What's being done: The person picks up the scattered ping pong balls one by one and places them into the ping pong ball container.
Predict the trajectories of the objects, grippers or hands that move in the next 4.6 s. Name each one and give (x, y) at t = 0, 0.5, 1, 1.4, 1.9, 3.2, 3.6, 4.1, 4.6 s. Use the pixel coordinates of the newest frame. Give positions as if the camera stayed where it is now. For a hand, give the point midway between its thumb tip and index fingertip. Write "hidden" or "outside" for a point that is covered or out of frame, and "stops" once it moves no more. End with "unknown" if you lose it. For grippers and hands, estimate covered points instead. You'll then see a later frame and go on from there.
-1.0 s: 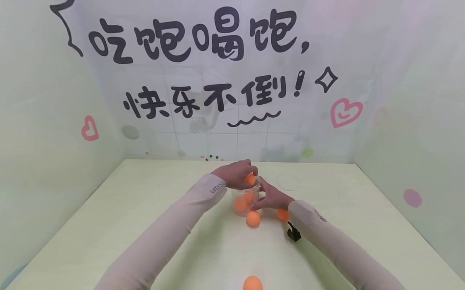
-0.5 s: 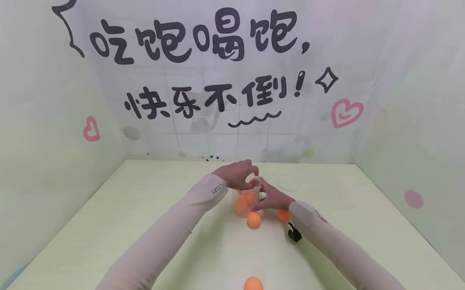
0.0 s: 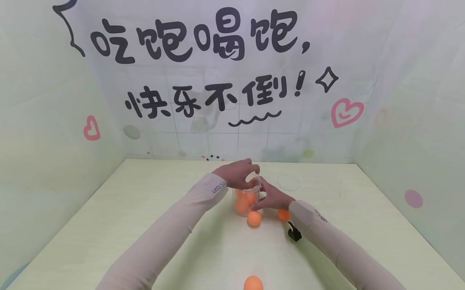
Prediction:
left hand: (250, 180) (242, 176) (225, 176) (221, 185) (227, 188) (234, 191) stops
right hand: (243, 192) (243, 194) (243, 195) (243, 194) (243, 194) (243, 195) (249, 192) (264, 196) (268, 208)

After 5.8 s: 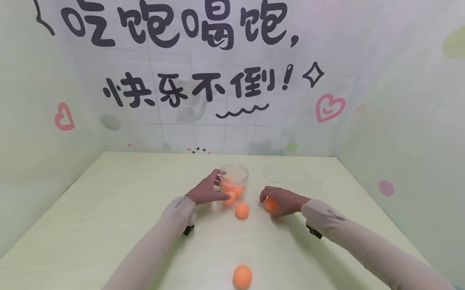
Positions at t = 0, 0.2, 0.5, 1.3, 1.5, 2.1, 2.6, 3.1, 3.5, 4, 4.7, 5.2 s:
orange ping pong ball: (270, 205) (270, 204) (271, 204) (271, 202) (271, 199) (269, 181) (259, 169) (244, 165) (238, 168) (235, 170) hidden hidden
right hand: (262, 208) (261, 208) (263, 207) (264, 204) (264, 202) (263, 185) (251, 173) (236, 170) (230, 172) stops

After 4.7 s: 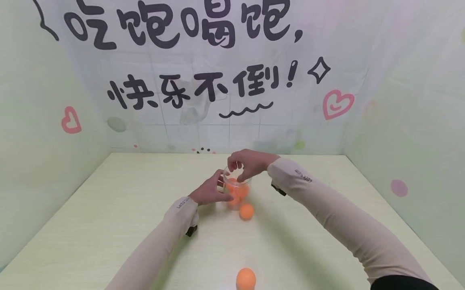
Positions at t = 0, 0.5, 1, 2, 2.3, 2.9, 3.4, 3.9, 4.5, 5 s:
orange ping pong ball: (246, 212) (246, 212) (246, 212) (246, 212) (246, 212) (246, 212) (247, 214) (248, 215) (257, 223) (266, 228)
right hand: (229, 176) (230, 173) (237, 173) (244, 204) (243, 211) (242, 219) (241, 223) (241, 224) (251, 228) (260, 231)

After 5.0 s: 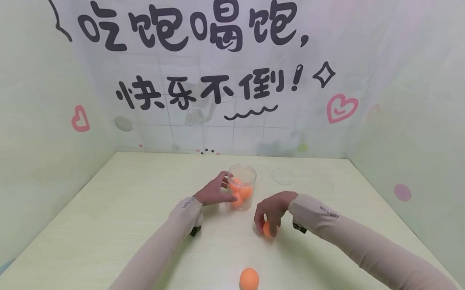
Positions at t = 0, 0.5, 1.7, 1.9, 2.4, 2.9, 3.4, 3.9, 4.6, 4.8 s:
orange ping pong ball: (270, 230) (273, 217) (261, 152) (257, 148) (242, 162) (242, 173) (241, 175) (240, 180) hidden hidden
right hand: (264, 232) (266, 222) (252, 156) (246, 154) (231, 167) (232, 178) (231, 181) (230, 182) (233, 180) (234, 179)

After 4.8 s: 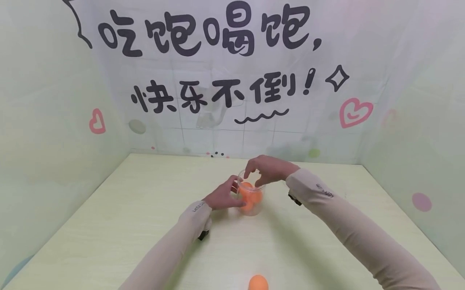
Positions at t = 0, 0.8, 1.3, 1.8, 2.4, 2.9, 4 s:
orange ping pong ball: (258, 284) (258, 284) (258, 284) (258, 284) (258, 284) (261, 286) (260, 261)
right hand: (244, 182) (246, 189) (244, 220) (241, 274) (245, 289) outside (251, 268)

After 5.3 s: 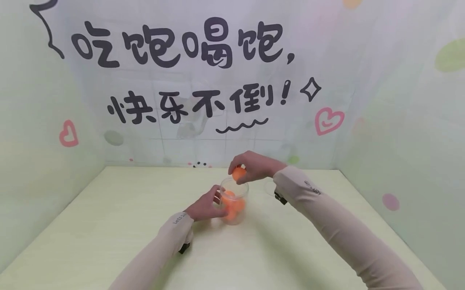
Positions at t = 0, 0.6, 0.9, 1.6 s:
orange ping pong ball: (239, 174) (238, 177) (237, 179) (237, 190)

